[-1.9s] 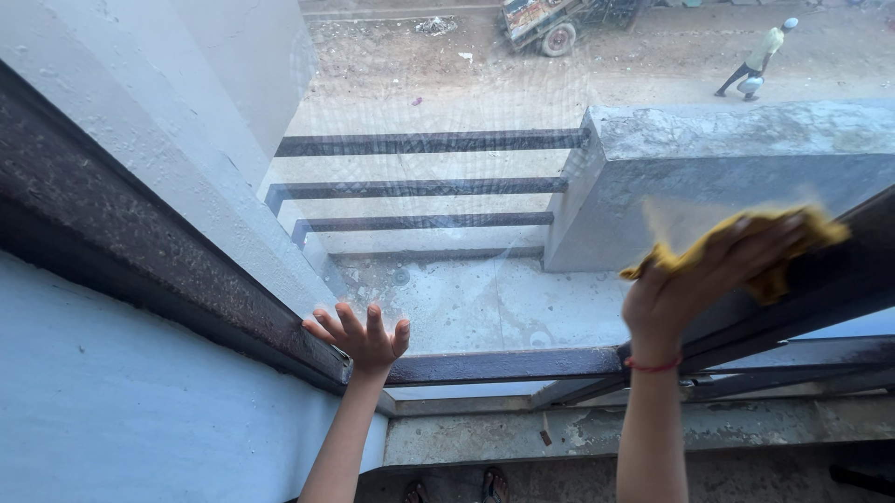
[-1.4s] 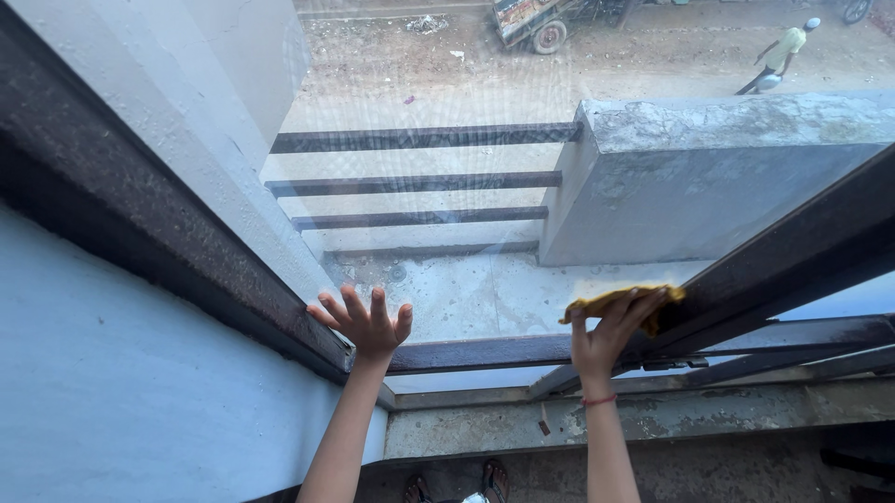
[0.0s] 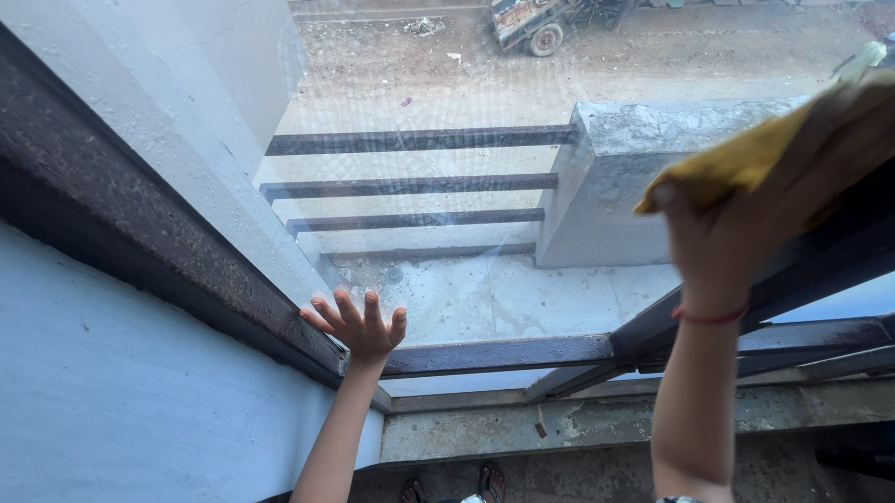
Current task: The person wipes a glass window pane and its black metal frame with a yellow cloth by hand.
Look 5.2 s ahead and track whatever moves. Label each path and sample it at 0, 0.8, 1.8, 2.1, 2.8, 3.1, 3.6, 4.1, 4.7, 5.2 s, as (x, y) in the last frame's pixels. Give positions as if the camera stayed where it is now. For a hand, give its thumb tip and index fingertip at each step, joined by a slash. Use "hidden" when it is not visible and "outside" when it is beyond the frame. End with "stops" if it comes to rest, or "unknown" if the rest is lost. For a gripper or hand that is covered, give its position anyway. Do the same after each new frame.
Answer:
yellow cloth: (766, 151) (733, 207) (544, 311) (481, 315) (570, 309) (596, 310) (585, 313) (478, 315) (586, 320) (608, 298)
right hand: (665, 195)/(821, 125) (640, 241)/(755, 190) (528, 309)/(562, 313) (462, 309)/(501, 316) (572, 301)/(586, 312) (604, 305)/(616, 316) (587, 303)/(600, 312) (476, 321)/(501, 314) (587, 320)/(601, 316) (562, 332)/(600, 285)

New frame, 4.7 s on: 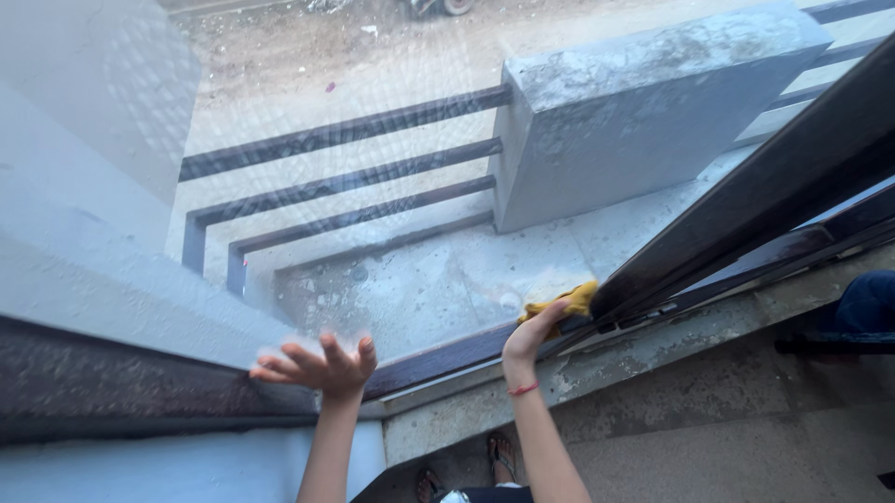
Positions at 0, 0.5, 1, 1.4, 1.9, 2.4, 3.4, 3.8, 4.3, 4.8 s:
yellow cloth: (562, 305) (581, 285) (692, 172) (664, 197) (670, 191) (771, 73) (594, 268) (640, 134) (641, 159) (559, 299)
left hand: (364, 341)/(323, 335) (360, 348)/(318, 346) (363, 350)/(324, 348) (362, 353)/(320, 353) (361, 347)/(320, 344) (362, 351)/(320, 348) (374, 350)/(336, 345) stops
right hand: (564, 308)/(576, 294) (543, 328)/(570, 274) (629, 224)/(659, 157) (600, 234)/(648, 184) (595, 226)/(648, 173) (651, 159)/(771, 43) (539, 283)/(576, 266) (584, 192)/(689, 77) (579, 181)/(690, 137) (520, 306)/(571, 284)

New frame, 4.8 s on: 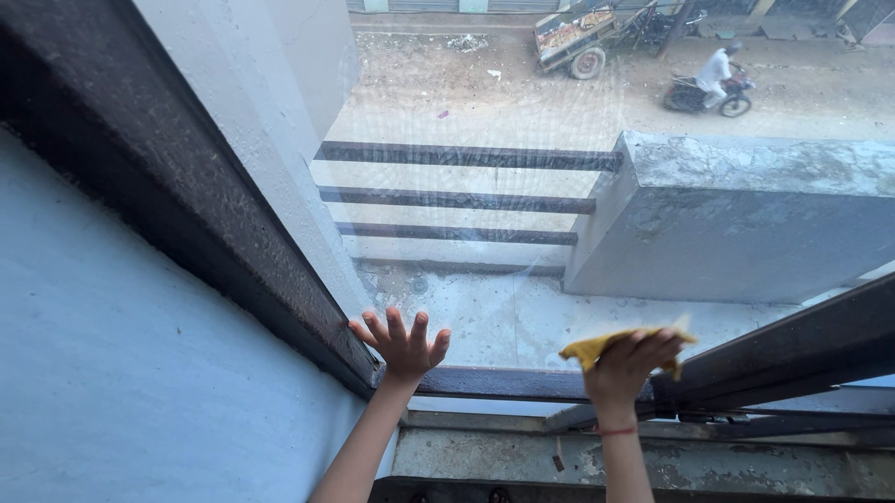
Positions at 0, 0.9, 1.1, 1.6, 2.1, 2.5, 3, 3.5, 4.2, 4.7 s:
yellow cloth: (626, 347) (643, 289) (686, 220) (614, 212) (575, 352) (629, 366) (484, 364) (442, 359) (460, 333) (507, 279)
right hand: (584, 343)/(644, 335) (571, 296)/(649, 265) (571, 255)/(706, 182) (514, 238)/(603, 194) (535, 357)/(517, 351) (610, 386)/(577, 369) (490, 380)/(446, 370) (424, 367)/(394, 356) (449, 345)/(409, 347) (506, 306)/(517, 267)

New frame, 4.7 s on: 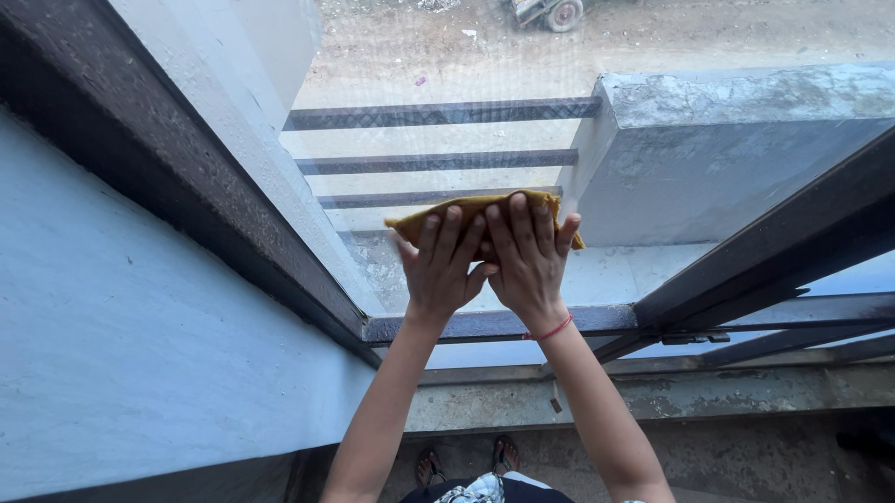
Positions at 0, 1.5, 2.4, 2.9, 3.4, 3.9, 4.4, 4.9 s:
yellow cloth: (484, 221) (504, 221) (663, 55) (538, 242) (465, 141) (441, 17) (422, 237) (416, 300)
left hand: (495, 261)/(480, 214) (501, 255)/(497, 214) (642, 142)/(641, 64) (541, 266)/(534, 240) (467, 191)/(443, 133) (431, 105)/(396, 8) (432, 259)/(402, 228) (429, 318)/(402, 291)
right hand: (484, 248)/(492, 205) (475, 262)/(528, 215) (647, 146)/(730, 46) (520, 274)/(570, 238) (431, 219)/(483, 136) (402, 160)/(466, 13) (407, 286)/(438, 234) (410, 335)/(425, 292)

